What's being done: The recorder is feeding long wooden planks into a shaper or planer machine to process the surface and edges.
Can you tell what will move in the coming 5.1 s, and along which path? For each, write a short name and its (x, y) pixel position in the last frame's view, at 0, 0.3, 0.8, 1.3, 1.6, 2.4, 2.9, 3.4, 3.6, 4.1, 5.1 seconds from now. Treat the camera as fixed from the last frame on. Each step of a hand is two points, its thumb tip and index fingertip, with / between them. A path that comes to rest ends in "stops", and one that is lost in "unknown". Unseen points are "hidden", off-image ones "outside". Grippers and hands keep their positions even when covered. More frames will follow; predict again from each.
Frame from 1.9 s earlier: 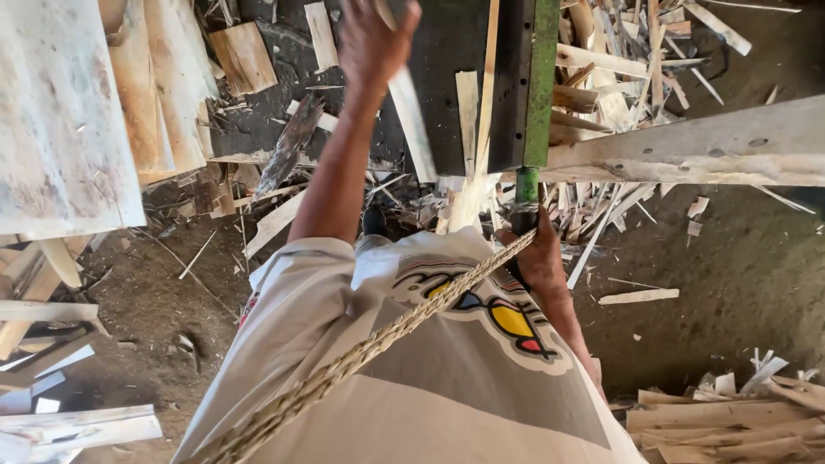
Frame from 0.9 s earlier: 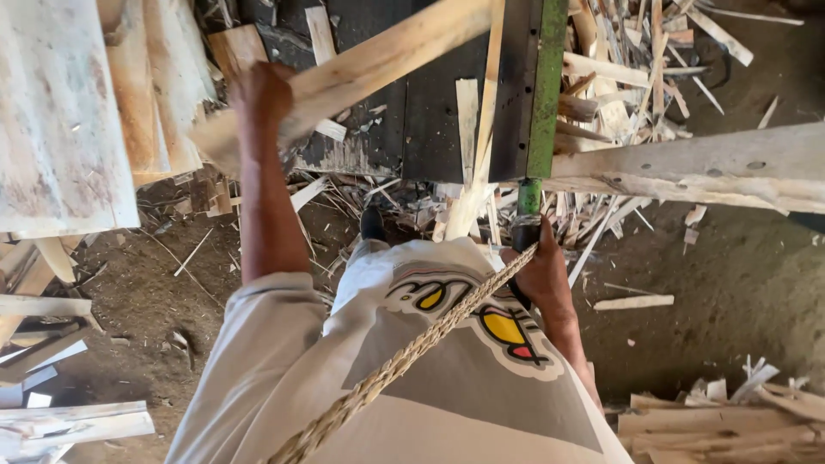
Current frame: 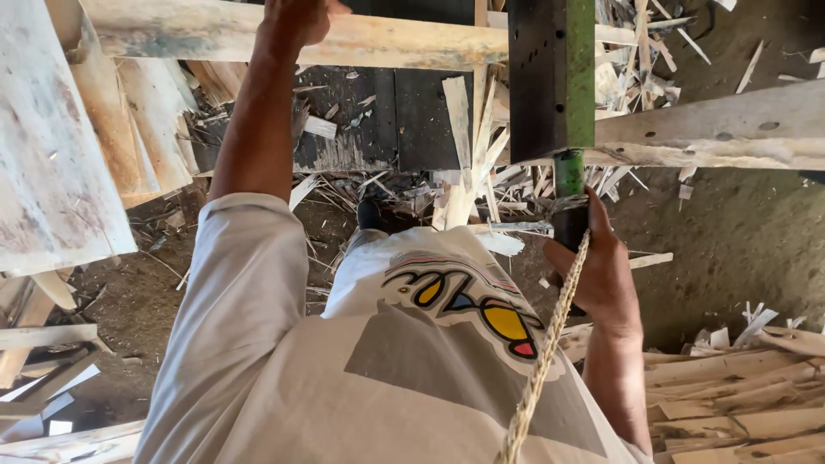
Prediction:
narrow wood veneer strip: (303, 36) (297, 56) (340, 61) (358, 79) (356, 62) (445, 32) (455, 30) (453, 42) (452, 43) (457, 54) (454, 61)
green cutter blade lever with black handle: (575, 71) (510, 86) (524, 76) (533, 80) (535, 81) (542, 77) (525, 73) (515, 82) (511, 84) (523, 92) (502, 92)
left hand: (322, 34)/(345, 27) (332, 26)/(347, 21) outside (473, 183)/(474, 144) (371, 162)/(340, 140) (449, 114)/(426, 74) (451, 108)/(424, 60) (451, 106)/(427, 57) (450, 101)/(426, 55) (451, 100)/(425, 53) (435, 103)/(427, 51)
right hand: (549, 241)/(579, 182) (492, 220)/(503, 204) (499, 227)/(516, 212) (497, 229)/(518, 206) (499, 232)/(519, 214) (505, 239)/(543, 188) (491, 231)/(526, 185) (488, 232)/(518, 191) (486, 228)/(513, 190) (501, 244)/(526, 197) (483, 224)/(507, 189)

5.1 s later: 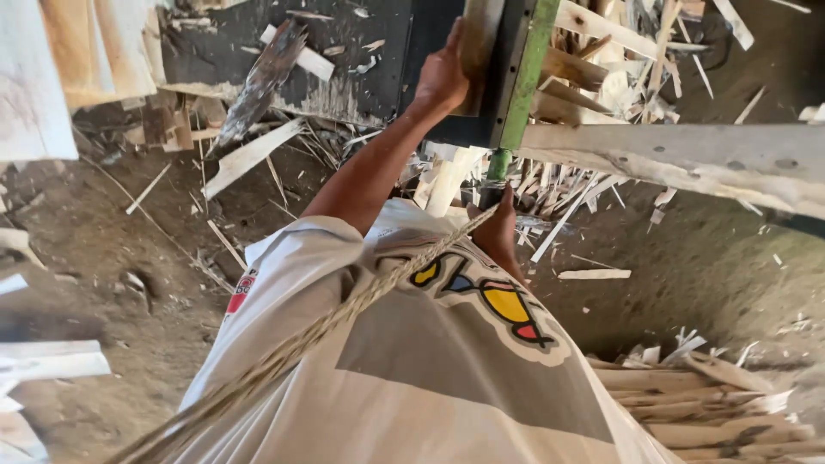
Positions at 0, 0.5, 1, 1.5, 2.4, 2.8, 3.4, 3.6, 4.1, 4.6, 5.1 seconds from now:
narrow wood veneer strip: (481, 32) (461, 15) outside (279, 6) outside outside (306, 13) (301, 43) (276, 114) (208, 158) outside
green cutter blade lever with black handle: (526, 75) (548, 61) (549, 62) (545, 49) (547, 35) (563, 34) (568, 80) (562, 79) outside stops
left hand: (453, 74)/(456, 15) (443, 77)/(437, 60) (433, 21)/outside (385, 3)/(384, 10) outside outside (375, 47)/(366, 39) (361, 87)/(355, 77) (336, 165)/(332, 149) (114, 152)/(137, 143) outside
right hand: (480, 209)/(510, 178) (475, 206)/(511, 176) (475, 210)/(510, 177) (479, 208)/(511, 177) (484, 206)/(503, 186) (500, 201)/(509, 188) (496, 216)/(514, 206) (500, 213)/(506, 202) (419, 215)/(422, 195) (366, 211)/(369, 208) outside/(5, 193)

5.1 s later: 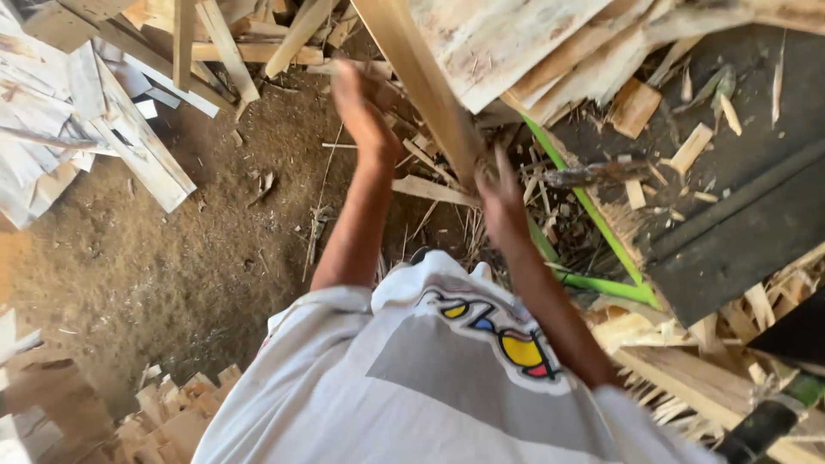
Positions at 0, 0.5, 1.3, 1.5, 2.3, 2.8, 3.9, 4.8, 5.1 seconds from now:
wide forked wood veneer sheet: hidden hidden hidden hidden (809, 304) outside outside outside (810, 135)
left hand: (345, 64)/(359, 69) (572, 185)/(567, 172) (560, 238)/(557, 238) (555, 231)/(552, 229) (600, 231)/(599, 229) outside outside outside outside
right hand: (480, 172)/(500, 149) (519, 260)/(524, 256) (660, 274)/(658, 274) (638, 267)/(664, 271) (707, 357)/(723, 344) (787, 448)/(806, 434) outside outside outside

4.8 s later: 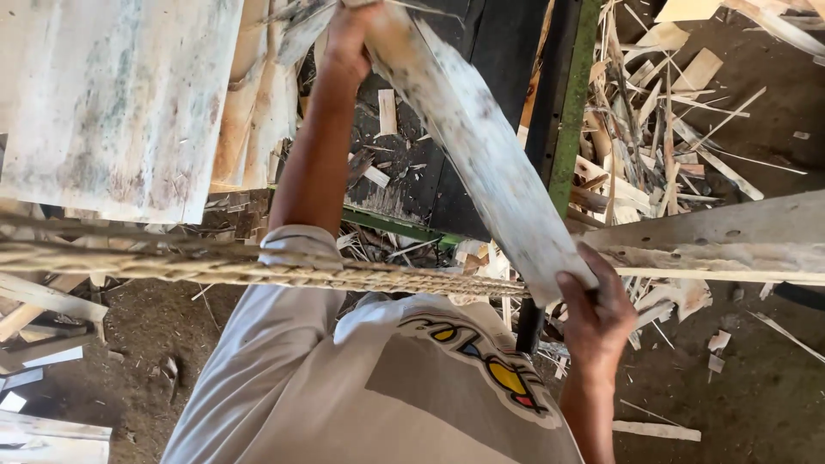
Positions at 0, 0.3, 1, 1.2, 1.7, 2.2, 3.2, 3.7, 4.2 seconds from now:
green cutter blade lever with black handle: (574, 110) (574, 110) (574, 110) (574, 110) (575, 139) (591, 149) stops
wide forked wood veneer sheet: (445, 110) (399, 96) (390, 109) (392, 113) (384, 93) (399, 133) (438, 110) (368, 60) (420, 59)
left hand: (379, 13)/outside (366, 29)/(358, 0) (362, 156)/(367, 127) (373, 164)/(376, 140) (360, 143)/(361, 120) (357, 167)/(372, 151) (410, 215)/(403, 190) (267, 70)/(243, 50) outside
right hand: (567, 278)/(589, 253) (540, 239)/(550, 212) (576, 272)/(579, 259) (569, 272)/(563, 258) (560, 280)/(549, 274) (604, 234)/(616, 228) (516, 88)/(510, 81) (577, 198)/(575, 165) (572, 177)/(613, 117)

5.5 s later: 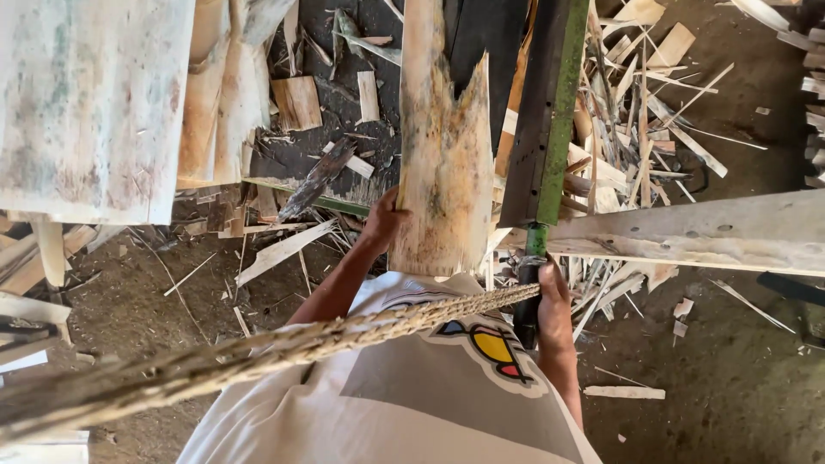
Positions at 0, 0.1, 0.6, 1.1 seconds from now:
wide forked wood veneer sheet: (436, 116) (434, 116) (426, 119) (331, 141)
left hand: (412, 214)/(412, 188) (408, 211)/(403, 183) (395, 198)/(387, 165) (269, 238)/(273, 212)
right hand: (552, 264)/(524, 252) (552, 279)/(535, 242) (508, 287)/(522, 260) (513, 293)/(525, 255)

